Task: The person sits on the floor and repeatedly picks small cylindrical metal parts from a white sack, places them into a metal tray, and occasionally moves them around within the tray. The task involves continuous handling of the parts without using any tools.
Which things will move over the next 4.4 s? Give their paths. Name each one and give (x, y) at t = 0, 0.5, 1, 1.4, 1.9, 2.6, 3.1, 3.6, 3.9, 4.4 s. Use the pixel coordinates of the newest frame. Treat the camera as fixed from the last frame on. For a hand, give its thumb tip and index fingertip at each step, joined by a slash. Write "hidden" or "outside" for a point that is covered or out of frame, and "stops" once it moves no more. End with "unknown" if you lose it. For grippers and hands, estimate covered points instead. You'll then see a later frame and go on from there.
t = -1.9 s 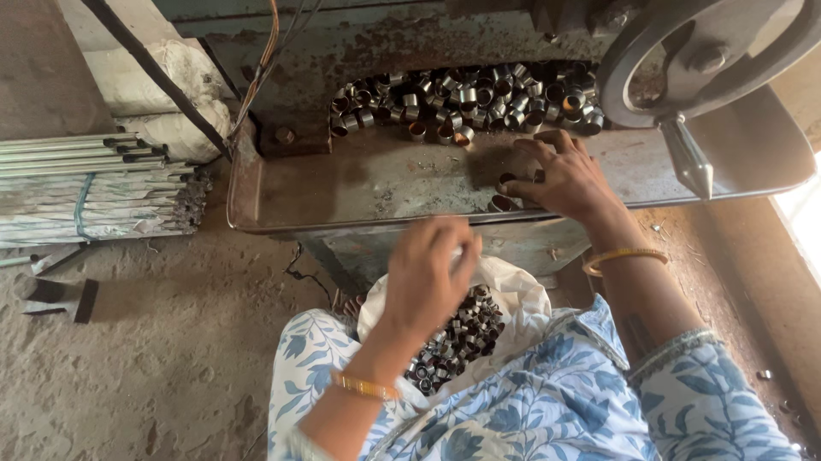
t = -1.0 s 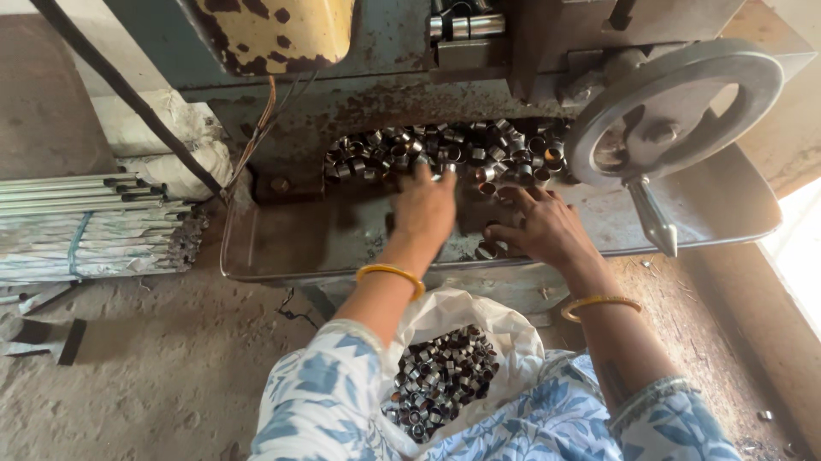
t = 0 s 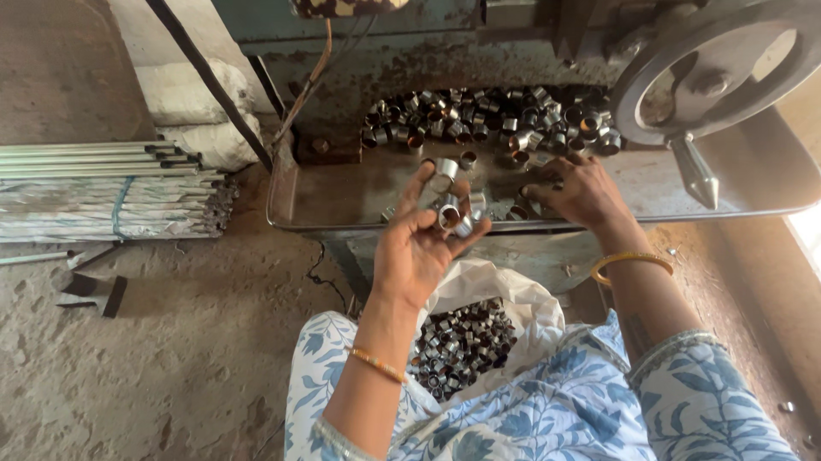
handful of shiny metal rings: (452, 205) (477, 292) (474, 330) (451, 338) (441, 332) hidden hidden hidden hidden hidden
handful of shiny metal rings: (529, 202) (531, 203) (532, 201) (527, 196) (515, 189) (463, 309) (461, 314) (454, 315) (450, 326) (443, 328)
small metal ring: hidden hidden hidden hidden hidden (595, 204) (595, 204) (593, 191) (586, 190) (559, 210)
left hand: (433, 215)/(429, 168) (458, 308)/(461, 254) (462, 337)/(481, 295) (459, 323)/(467, 316) (442, 299)/(463, 300) (452, 289)/(476, 285) (452, 291)/(470, 282) (475, 327)/(450, 292) (473, 336)/(450, 309) (460, 328)/(455, 301)
right hand: (526, 192)/(543, 171) (532, 194)/(545, 176) (530, 192)/(546, 176) (510, 204)/(524, 167) (506, 179)/(503, 166) (493, 288)/(486, 266) (557, 235)/(553, 218) (574, 198)/(593, 171) (568, 199)/(583, 173) (561, 223)/(560, 208)

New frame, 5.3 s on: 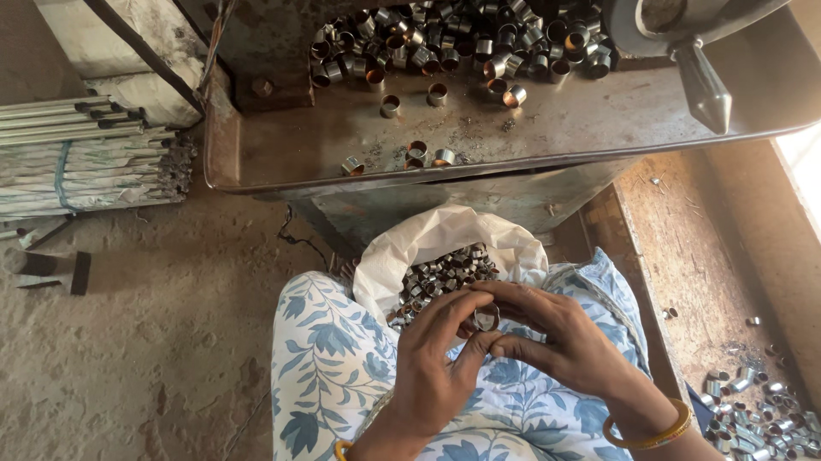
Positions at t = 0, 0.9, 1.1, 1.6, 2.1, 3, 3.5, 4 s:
few shiny metal rings: (426, 155) (443, 159) (439, 168) (425, 197) hidden hidden hidden hidden
few shiny metal rings: (507, 93) (487, 105) (492, 107) (520, 162) (562, 207) hidden hidden hidden
handful of shiny metal rings: hidden hidden hidden hidden hidden (428, 117) (386, 128) (445, 283)
handful of shiny metal rings: hidden hidden hidden hidden hidden (560, 100) (595, 125) (459, 247)
left hand: (494, 330)/(485, 293) (450, 158)/(428, 152) (456, 163)/(458, 150) (402, 169)/(428, 156) (451, 295)/(448, 297) (452, 131)/(453, 127) (384, 117)/(386, 99) (417, 238)/(453, 239)
right hand: (496, 352)/(482, 285) (478, 127)/(477, 85) (480, 123)/(476, 99) (538, 151)/(516, 130) (568, 180)/(552, 169) (530, 121)/(548, 70) (585, 91)/(582, 93) (439, 223)/(442, 223)

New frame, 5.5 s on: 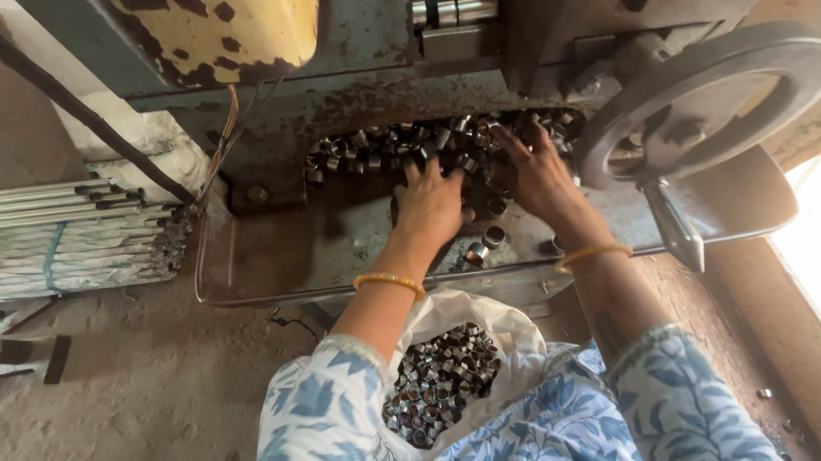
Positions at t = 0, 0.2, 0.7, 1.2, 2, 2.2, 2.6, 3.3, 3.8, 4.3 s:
handful of shiny metal rings: (434, 173) (420, 189) (401, 191) (453, 294) hidden hidden hidden hidden hidden hidden
handful of shiny metal rings: (516, 151) (514, 180) (556, 184) (519, 270) hidden hidden hidden hidden hidden hidden
handful of shiny metal rings: hidden hidden hidden hidden (482, 250) (482, 250) (475, 227) (369, 222) (439, 389) hidden
handful of shiny metal rings: hidden hidden hidden (554, 234) (554, 234) (556, 234) (507, 223) (489, 223) (492, 222) (551, 315)
left hand: (465, 210)/(456, 172) (438, 230)/(436, 196) (376, 176)/(393, 161) (436, 301)/(437, 259) (431, 292)/(425, 285) (427, 246)/(386, 214) (471, 243)/(470, 199) (333, 198)/(359, 181) (448, 364)/(447, 319) (493, 243)/(484, 201)
right hand: (497, 168)/(498, 122) (489, 202)/(498, 163) (589, 151)/(573, 164) (548, 257)/(521, 244) (603, 204)/(592, 182) (565, 222)/(551, 189) (498, 242)/(491, 199) (466, 241)/(485, 204) (484, 217)/(490, 196) (575, 278)/(533, 263)

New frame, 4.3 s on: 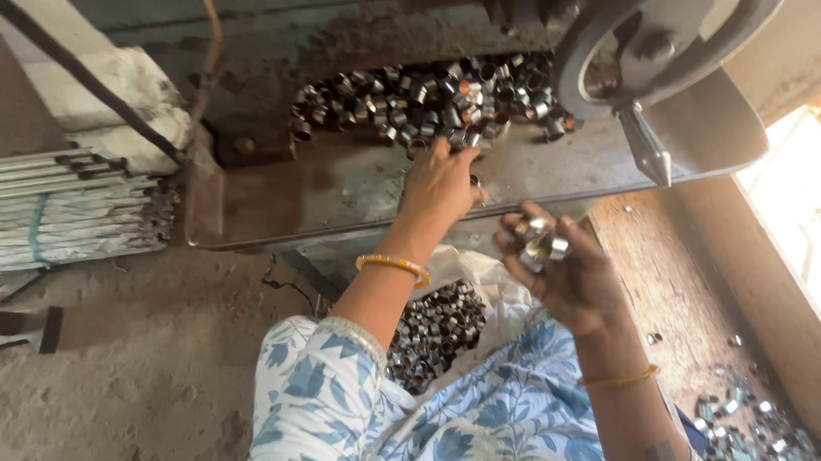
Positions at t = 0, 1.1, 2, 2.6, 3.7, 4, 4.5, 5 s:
handful of shiny metal rings: (455, 160) (458, 162) (447, 292) (441, 335) hidden hidden hidden hidden
handful of shiny metal rings: hidden (487, 156) (485, 266) (493, 282) (482, 197) (504, 251) (476, 301) (468, 305)
few shiny metal rings: hidden hidden (440, 152) (440, 152) (439, 211) (434, 284) (429, 321) (435, 338)
left hand: (484, 195)/(475, 154) (453, 174)/(459, 142) (452, 280)/(458, 277) (461, 336)/(451, 298) (436, 204)/(454, 181) (409, 265)/(448, 255) (444, 307)/(448, 300) (426, 304)/(452, 299)
right hand: (563, 216)/(522, 207) (486, 178)/(496, 133) (477, 273)/(478, 266) (472, 284)/(460, 256) (493, 190)/(481, 175) (527, 235)/(496, 223) (494, 287)/(468, 280) (478, 314)/(462, 292)

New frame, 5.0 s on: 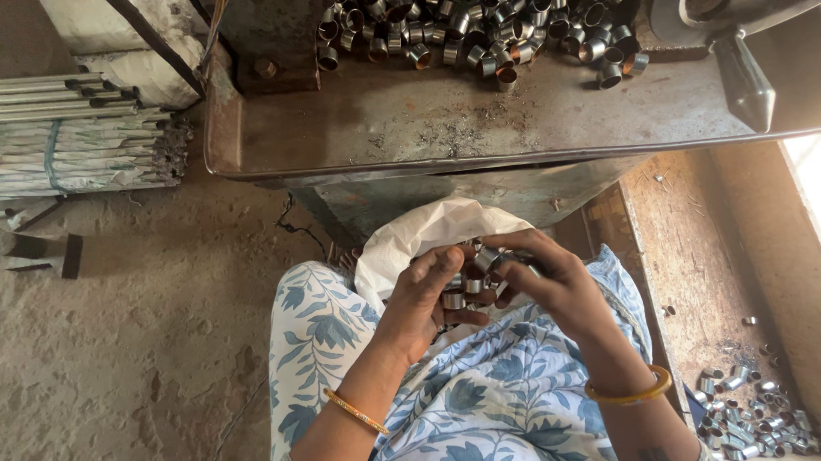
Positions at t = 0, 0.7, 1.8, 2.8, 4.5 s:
handful of shiny metal rings: (494, 261) (495, 265) (506, 282) (500, 272) hidden
handful of shiny metal rings: hidden hidden (498, 64) (444, 288) (415, 307)
left hand: (453, 255)/(477, 254) (467, 271)/(471, 274) (517, 106)/(514, 47) (412, 264)/(444, 259) (428, 305)/(426, 303)
right hand: (505, 271)/(488, 248) (508, 275)/(489, 248) (520, 250)/(490, 257) (495, 286)/(487, 241) outside

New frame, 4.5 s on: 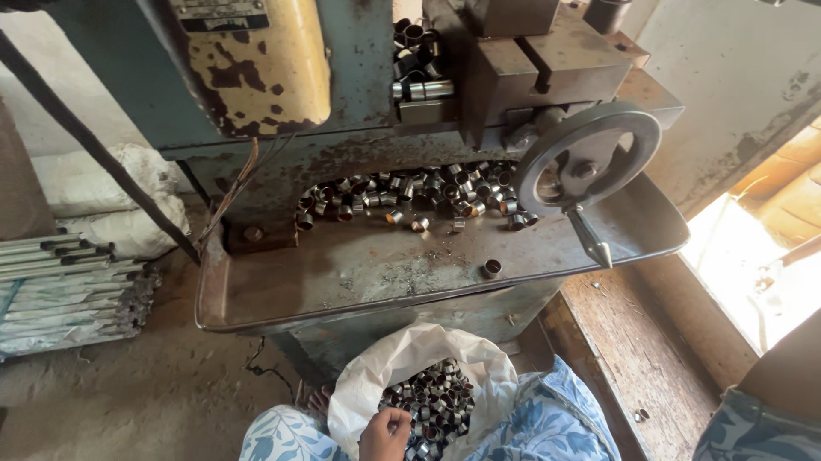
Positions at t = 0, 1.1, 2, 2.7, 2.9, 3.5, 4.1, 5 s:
heap of shiny metal rings: (417, 195) (418, 199) (426, 200) (420, 214) (420, 214) (425, 227) (417, 229) (416, 231)
left hand: (408, 420)/(406, 418) (402, 260)/(387, 261) (404, 262)/(389, 262) (403, 263)/(392, 268) (402, 258)/(388, 262) (400, 252)/(389, 256) (398, 255)/(390, 256) (397, 252)/(387, 245)
right hand: (767, 190)/(774, 179) (410, 220)/(423, 188) (398, 222)/(409, 211) (435, 198)/(459, 171) (416, 227)/(434, 198) (488, 213)/(520, 189) (391, 227)/(396, 179) (417, 228)/(416, 207)

